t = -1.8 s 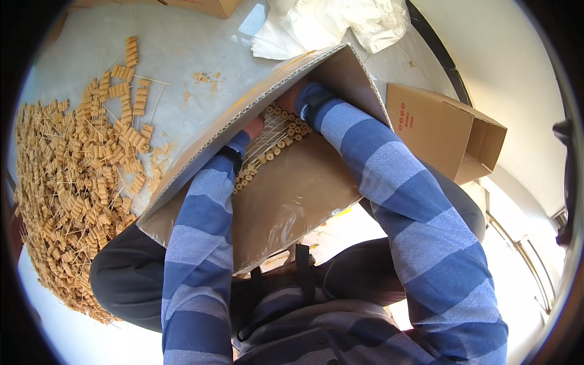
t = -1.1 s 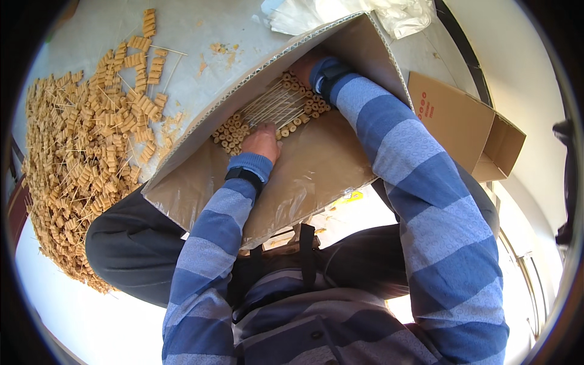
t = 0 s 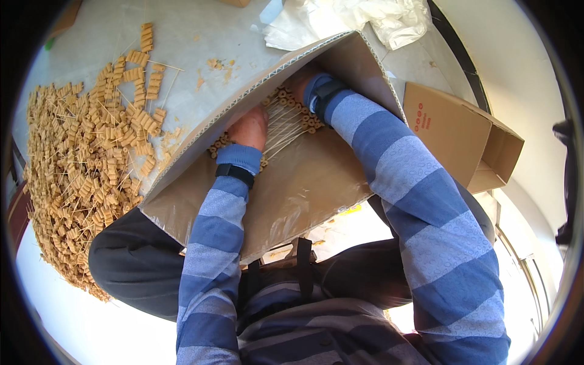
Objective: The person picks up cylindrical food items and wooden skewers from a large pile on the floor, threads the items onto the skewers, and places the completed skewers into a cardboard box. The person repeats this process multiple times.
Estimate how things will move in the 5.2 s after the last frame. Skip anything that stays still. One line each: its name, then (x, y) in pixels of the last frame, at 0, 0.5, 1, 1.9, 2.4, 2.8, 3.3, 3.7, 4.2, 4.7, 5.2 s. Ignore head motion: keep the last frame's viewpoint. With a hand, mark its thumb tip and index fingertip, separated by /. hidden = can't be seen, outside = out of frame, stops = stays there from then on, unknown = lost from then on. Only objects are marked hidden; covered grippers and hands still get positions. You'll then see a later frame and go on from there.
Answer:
left hand: (260, 110)/(254, 100) (258, 95)/(257, 80) (265, 81)/(261, 74) (269, 81)/(269, 69) (259, 97)/(256, 90) (260, 89)/(261, 92) (255, 81)/(250, 76) (258, 90)/(254, 85) (252, 100)/(250, 96) (250, 101)/(241, 90) (264, 80)/(266, 83)
right hand: (287, 82)/(284, 73) (284, 81)/(287, 72) (284, 77)/(285, 67) (289, 73)/(286, 63) (291, 84)/(284, 69) (290, 83)/(283, 69) (285, 82)/(280, 71) (286, 86)/(281, 70) (279, 88)/(278, 78) (283, 88)/(285, 82) (294, 96)/(295, 83)

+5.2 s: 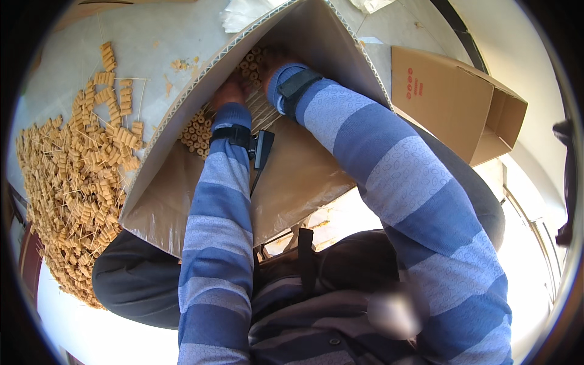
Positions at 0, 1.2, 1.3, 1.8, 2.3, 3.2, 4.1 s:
bunch of tofu roll skewers: hidden hidden hidden hidden hidden (147, 207) (143, 253)
left hand: (234, 69)/(237, 71) (235, 82)/(234, 74) (233, 92)/(233, 81) (181, 351)/(168, 325) (172, 246)/(173, 239) (156, 205)/(164, 210) (162, 253)/(169, 247)
right hand: (268, 80)/(268, 66) (267, 76)/(253, 61) (268, 75)/(254, 60) (285, 94)/(275, 80) (256, 276)/(229, 254) (254, 266)/(236, 249) (191, 308)/(180, 299)

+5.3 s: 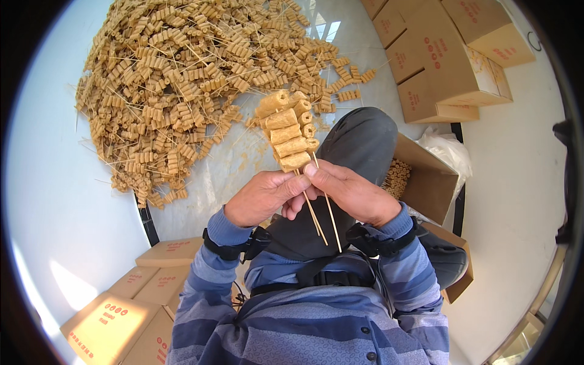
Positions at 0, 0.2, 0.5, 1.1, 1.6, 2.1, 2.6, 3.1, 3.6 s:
bunch of tofu roll skewers: (288, 133) (295, 133) (338, 105) (353, 83) (353, 89) (359, 94) (415, 149) (434, 192) (428, 184)
pair of tofu roll skewers: hidden hidden hidden hidden (260, 117) (254, 80) (359, 98) (404, 148) (389, 155)
left hand: (305, 178)/(309, 200) (314, 179)/(315, 198) (311, 179)/(319, 183) (221, 128)/(218, 130) (253, 131)/(248, 133) (262, 115)/(273, 117) (378, 165)/(388, 164) (385, 126)/(409, 117) (375, 105)/(394, 132)
right hand: (310, 168)/(300, 191) (311, 167)/(299, 181) (331, 133)/(318, 139) (350, 112)/(329, 123) (345, 120)/(326, 129) (344, 123)/(325, 127) (393, 190)/(373, 191) (413, 228)/(397, 229) (409, 221)/(388, 219)

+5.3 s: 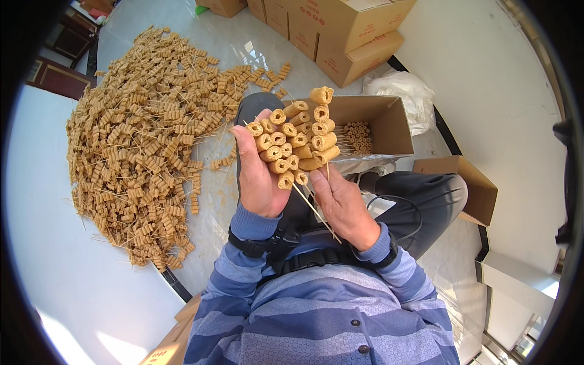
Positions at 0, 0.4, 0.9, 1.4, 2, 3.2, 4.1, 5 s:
bunch of tofu roll skewers: (308, 135) (293, 151) (274, 156) (283, 160) (287, 165) (283, 141) (310, 93) (347, 154)
pair of tofu roll skewers: (274, 151) (271, 165) (260, 162) (265, 167) (271, 170) (275, 143) (309, 89) hidden
left hand: (229, 131)/(276, 111) (239, 136)/(285, 122) (227, 133)/(273, 127) (231, 137)/(286, 124) (237, 139)/(298, 125) (258, 135)/(297, 119) (330, 97)/(323, 75) (339, 166)/(338, 141)
right hand: (313, 178)/(312, 170) (306, 190)/(308, 189) (330, 171)/(325, 176) (326, 183)/(306, 211) (315, 193)/(309, 201) (285, 171)/(292, 125) (363, 146)/(384, 103) (420, 125)/(417, 115)

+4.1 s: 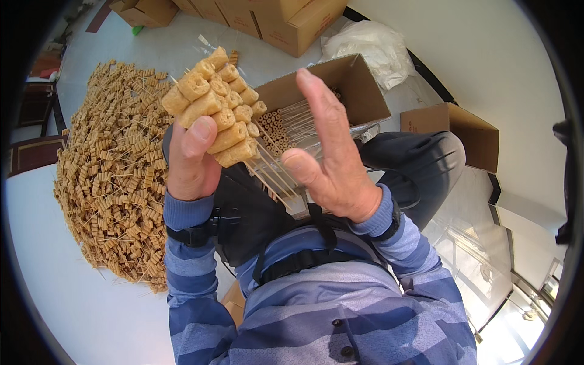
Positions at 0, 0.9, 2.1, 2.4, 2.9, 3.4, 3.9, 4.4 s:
bunch of tofu roll skewers: (215, 108) (323, 126) (322, 134) (322, 135) (326, 130) (326, 130) hidden hidden
left hand: (215, 121)/(227, 76) (316, 143)/(308, 115) (315, 140)/(305, 127) (312, 145)/(304, 125) (318, 133)/(311, 118) (137, 181)/(139, 179) (203, 188)/(196, 183) (209, 191)/(208, 193)
right hand: (290, 157)/(312, 82) (385, 86)/(380, 72) (372, 94)/(369, 81) (371, 93)/(367, 83) (364, 92)/(361, 85) (320, 102)/(308, 97) (254, 127)/(253, 125) (251, 131)/(251, 130)

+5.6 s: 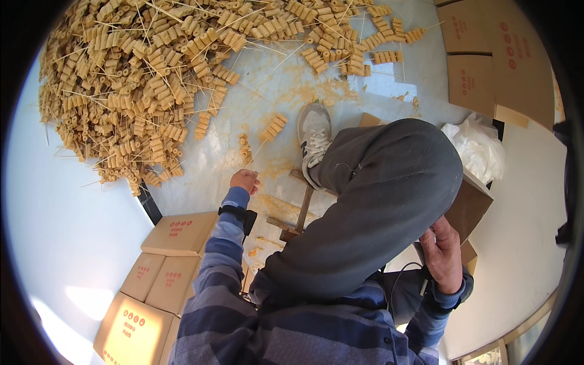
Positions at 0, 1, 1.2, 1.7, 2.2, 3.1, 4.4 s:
bunch of three tofu roll skewers: (260, 137) (277, 124) (238, 90) (226, 84) (247, 140) (443, 151) (428, 165)
pair of tofu roll skewers: hidden hidden hidden hidden (194, 125) (224, 102) (256, 135)
left hand: (253, 172)/(253, 176) (270, 146)/(263, 145) (259, 114)/(256, 119) (256, 100)/(254, 105) (302, 203)/(308, 202) (221, 106)/(212, 98) (271, 123)/(278, 125)
right hand: (420, 227)/(417, 213) (415, 230)/(413, 217) (411, 228)/(410, 216) (421, 227)/(418, 216) (372, 254)/(379, 207) (407, 209)/(365, 222) (383, 232)/(342, 245)

